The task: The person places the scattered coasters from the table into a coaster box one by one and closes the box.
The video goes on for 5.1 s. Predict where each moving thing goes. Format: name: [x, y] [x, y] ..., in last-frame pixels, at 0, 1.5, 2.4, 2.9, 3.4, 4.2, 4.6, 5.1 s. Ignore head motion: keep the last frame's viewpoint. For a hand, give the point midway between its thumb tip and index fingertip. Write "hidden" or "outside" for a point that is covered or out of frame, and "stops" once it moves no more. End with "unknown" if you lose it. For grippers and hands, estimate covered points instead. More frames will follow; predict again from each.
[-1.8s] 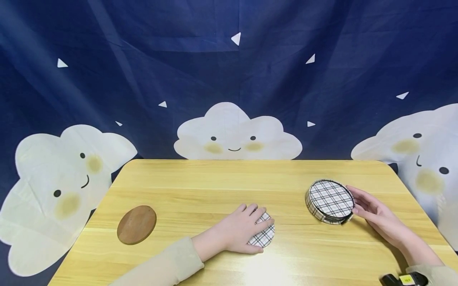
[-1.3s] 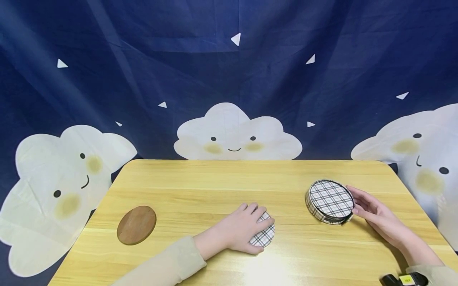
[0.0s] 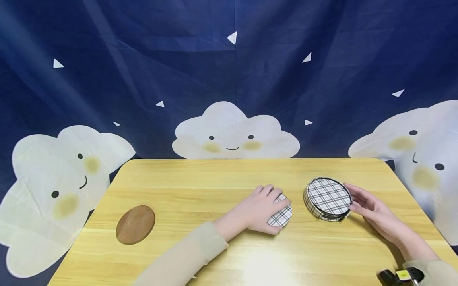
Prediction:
round white plaid coaster: [273, 211] [319, 197] [328, 198] stops
left hand: [286, 217] [332, 201] [345, 203] [347, 203] [347, 203] [346, 203] [331, 198] [303, 190]

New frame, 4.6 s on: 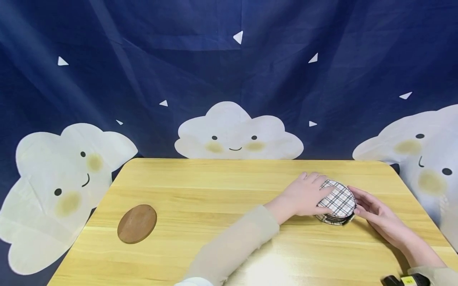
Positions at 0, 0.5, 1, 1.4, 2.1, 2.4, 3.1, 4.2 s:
left hand: [335, 200] [307, 193] [275, 199] [251, 207] [213, 208] [198, 210] [167, 216] [151, 220]

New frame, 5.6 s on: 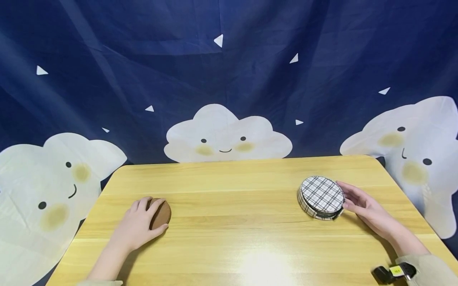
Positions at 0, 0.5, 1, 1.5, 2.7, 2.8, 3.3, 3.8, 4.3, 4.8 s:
round brown coaster: [152, 216] [172, 207] [191, 199] [214, 191] [269, 185] [274, 185] [295, 187] [310, 190] [321, 192] [325, 194]
left hand: [164, 213] [184, 205] [203, 199] [226, 192] [282, 189] [287, 189] [307, 192] [323, 195] [337, 199] [341, 199]

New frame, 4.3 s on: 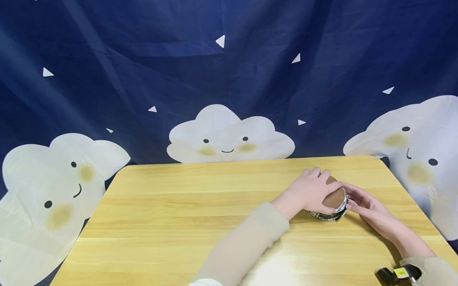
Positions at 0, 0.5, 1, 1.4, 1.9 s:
left hand: [340, 199] [344, 200] [344, 201] [344, 202] [324, 201]

